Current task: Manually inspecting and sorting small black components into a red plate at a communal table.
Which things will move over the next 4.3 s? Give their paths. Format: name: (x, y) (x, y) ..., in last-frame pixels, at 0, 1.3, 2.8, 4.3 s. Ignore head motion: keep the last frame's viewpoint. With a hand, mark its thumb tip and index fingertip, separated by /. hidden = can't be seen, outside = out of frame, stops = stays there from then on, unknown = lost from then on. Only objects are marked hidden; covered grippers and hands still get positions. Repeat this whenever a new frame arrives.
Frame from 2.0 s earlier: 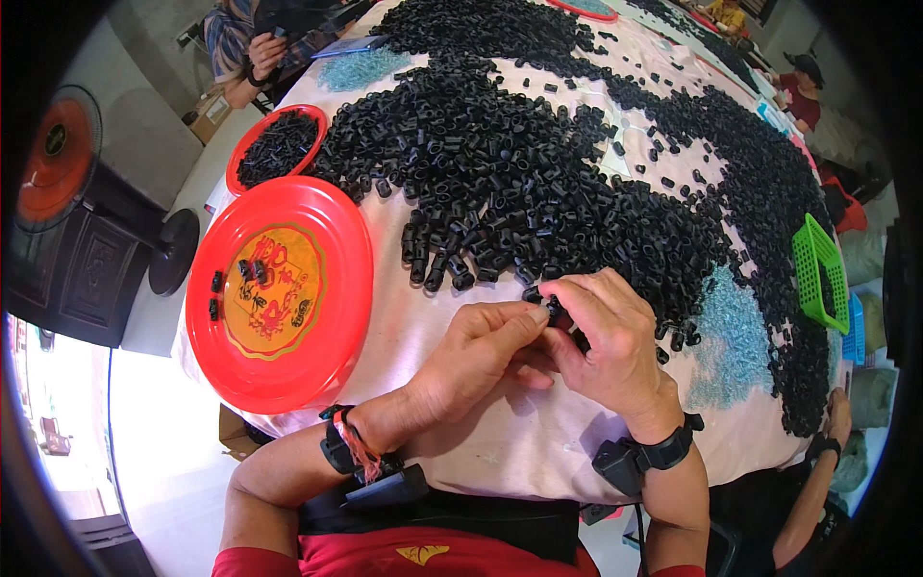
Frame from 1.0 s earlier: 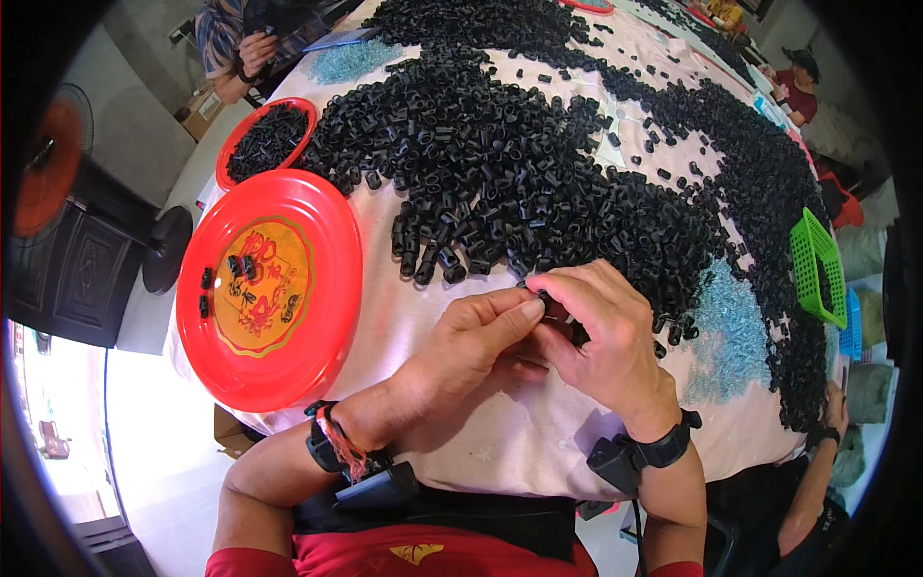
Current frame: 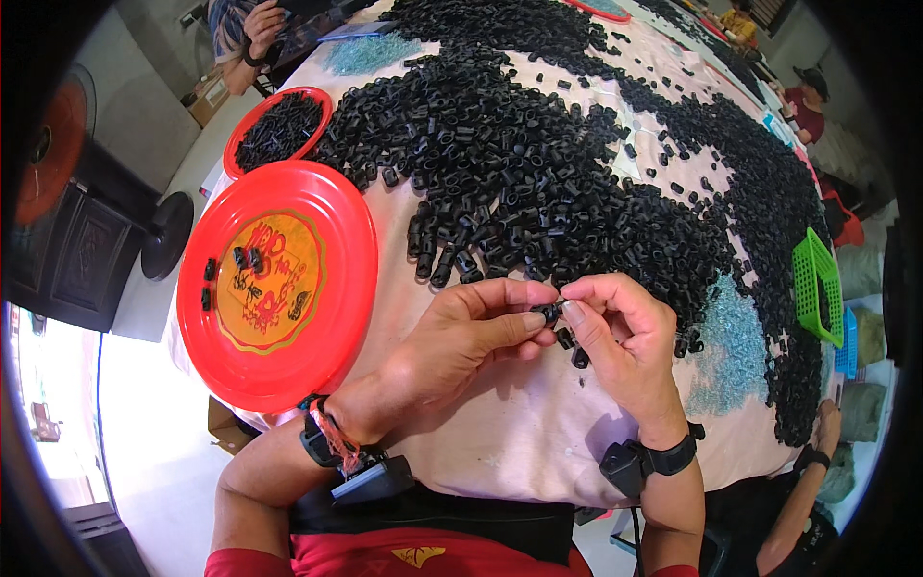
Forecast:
left hand: (536, 312)/(551, 295) (541, 330)/(548, 324) (546, 312)/(568, 338) (550, 318)/(582, 341)
right hand: (570, 308)/(563, 291) (567, 329)/(564, 316) (555, 334)/(554, 293) (546, 343)/(552, 296)

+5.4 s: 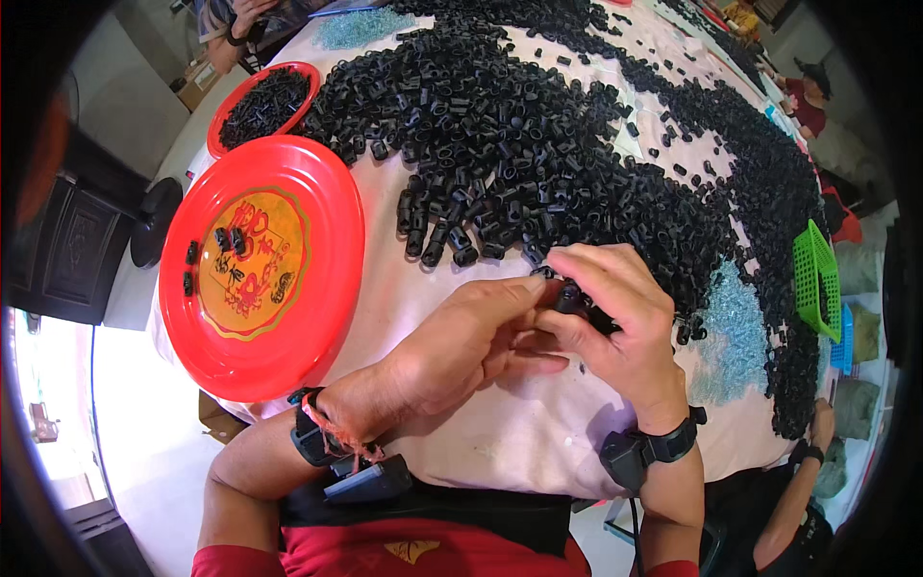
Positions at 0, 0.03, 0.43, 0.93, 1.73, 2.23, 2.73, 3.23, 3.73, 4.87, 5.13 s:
small black plastic component: (568, 297) (571, 294) (526, 276) (463, 251) (534, 321) (540, 324) (317, 239) (263, 223) stops
small black plastic component: hidden hidden hidden hidden hidden hidden hidden hidden hidden (541, 321) (550, 302)
left hand: (535, 285)/(570, 307) (530, 281)/(566, 301) (551, 301)/(579, 316) (434, 264)/(466, 251) (527, 320)/(548, 303) (518, 331)/(546, 335) (299, 245)/(352, 244) (401, 256)/(446, 255) (526, 373)/(551, 311) (536, 337)/(544, 301) (547, 316)/(549, 297)
right hand: (546, 314)/(556, 267) (549, 310)/(560, 263) (533, 330)/(548, 271) (599, 263)/(599, 259) (530, 344)/(533, 292) (528, 342)/(537, 298) (616, 253)/(623, 254) (673, 245)/(672, 254) (687, 301)/(684, 299) (586, 271)/(590, 268) (585, 292)/(577, 280)

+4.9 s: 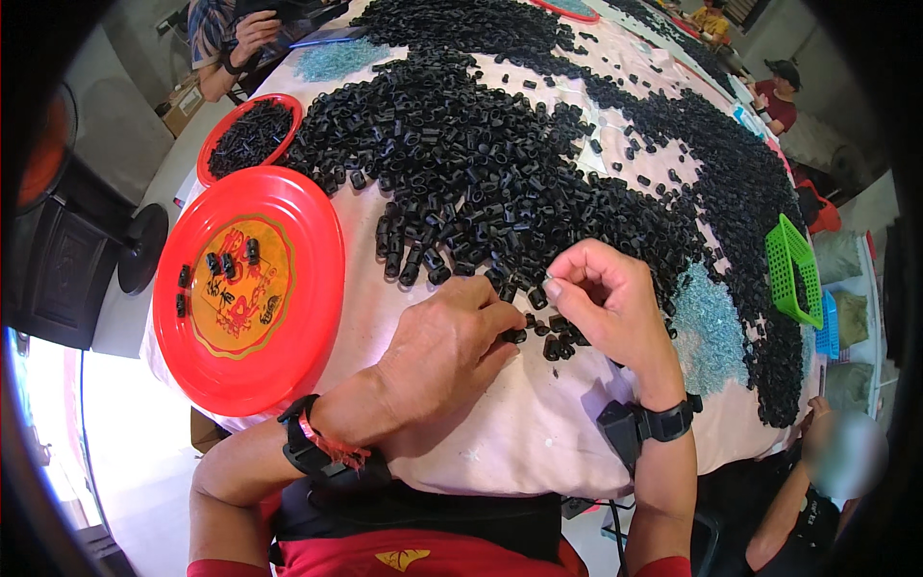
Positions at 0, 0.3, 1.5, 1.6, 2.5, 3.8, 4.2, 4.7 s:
small black plastic component: (513, 336) (519, 317) (523, 308) (525, 308) (536, 305) hidden (727, 242) (471, 287)
left hand: (509, 351)/(515, 317) (517, 330)/(519, 312) (504, 298)/(520, 293) (504, 300)/(520, 295) (524, 302)/(541, 301) outside (677, 269)/(698, 253) (458, 289)/(467, 281)
right hand: (553, 286)/(557, 284) (552, 305)/(544, 295) (544, 321)/(540, 307) (544, 320)/(539, 305) (553, 310)/(542, 286) (409, 477)/(398, 467) (365, 501)/(351, 480) (555, 343)/(560, 337)

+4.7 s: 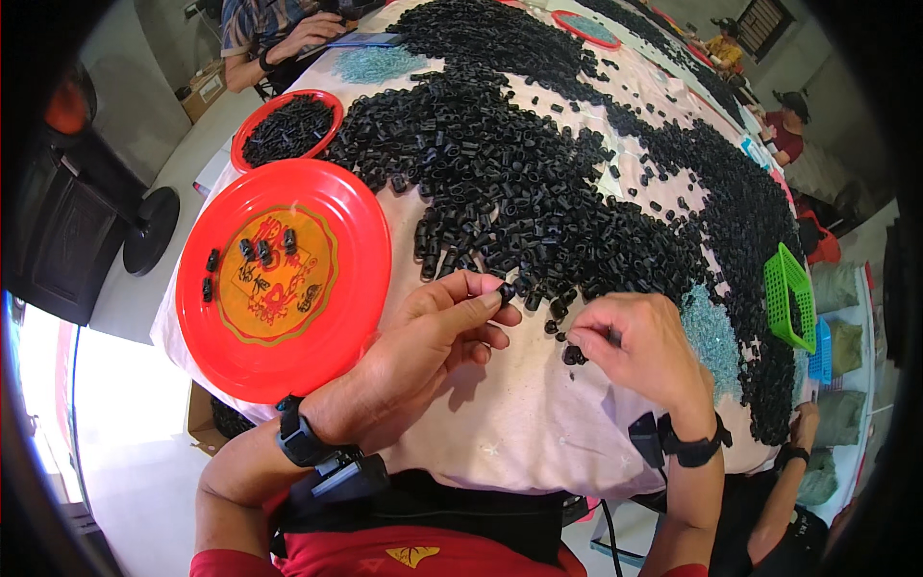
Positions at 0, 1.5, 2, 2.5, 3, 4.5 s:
small black plastic component: (505, 293) (549, 328) (544, 331) (519, 299) (529, 317) (550, 335)
left hand: (494, 293)/(501, 287) (536, 329)/(551, 317) (529, 330)/(549, 320) (504, 302)/(519, 297) (521, 319)/(534, 312) (536, 336)/(552, 327)
right hand: (575, 349)/(578, 344) (575, 332)/(570, 310) (572, 341)/(564, 324) (601, 311)/(598, 307) (616, 318)/(615, 315) (572, 340)/(570, 326)

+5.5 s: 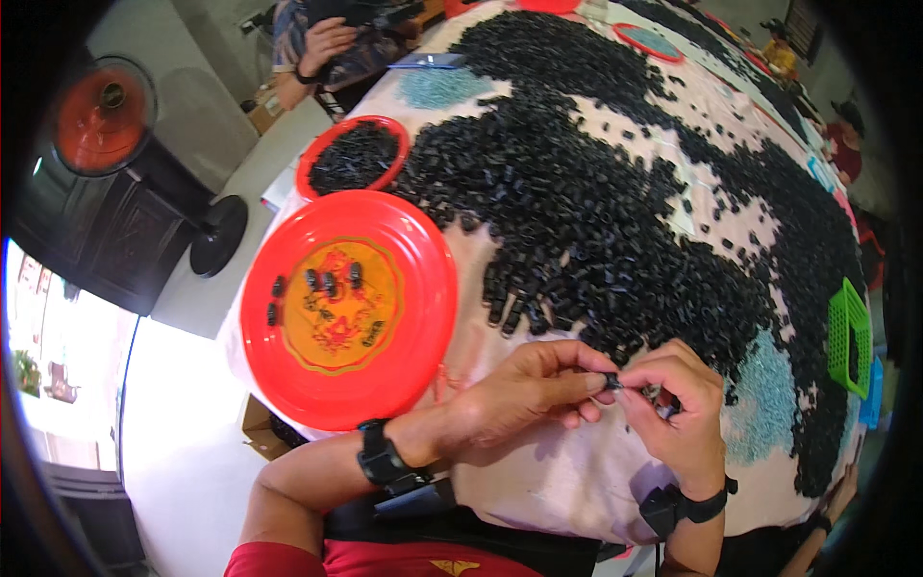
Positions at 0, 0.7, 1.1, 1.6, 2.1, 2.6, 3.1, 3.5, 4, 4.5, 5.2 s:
small black plastic component: (610, 381) (612, 378) (611, 380) (614, 376) (614, 382) (612, 379) (606, 379) (606, 381) (593, 358) (591, 361) (603, 373)
left hand: (599, 381)/(612, 375) (603, 384)/(614, 377) (604, 387)/(617, 381) (605, 382)/(618, 379) (604, 387)/(618, 381) (604, 385)/(618, 379) (590, 382)/(611, 370) (593, 383)/(611, 373) (582, 365)/(600, 353) (582, 363)/(598, 352) (593, 378)/(606, 364)
right hand: (620, 391)/(624, 378) (623, 385)/(630, 376) (621, 388)/(630, 380) (625, 386)/(632, 375) (621, 389)/(629, 381) (624, 388)/(630, 377) (623, 384)/(628, 373) (624, 383)/(624, 373) (628, 378)/(627, 365) (602, 394)/(605, 380) (624, 382)/(615, 352)

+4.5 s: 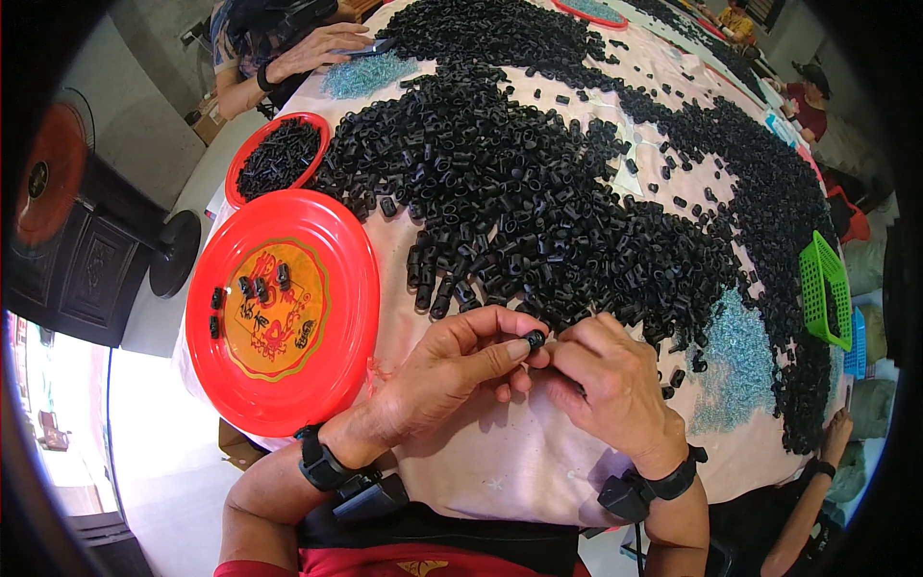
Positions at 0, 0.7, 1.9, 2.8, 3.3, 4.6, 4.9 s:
small black plastic component: (534, 340) (549, 352) (548, 361) (548, 365) (549, 359) (556, 350) (558, 360)
left hand: (523, 344)/(543, 330) (539, 358)/(554, 342) (543, 369)/(553, 353) (544, 373)/(545, 364) (543, 371)/(539, 368) (548, 343)/(559, 361) (548, 354)/(562, 380)
right hand: (555, 373)/(555, 359) (575, 359)/(560, 329) (569, 364)/(564, 343) (570, 371)/(567, 355) (565, 369)/(565, 352) (551, 366)/(556, 320) (551, 375)/(554, 334)

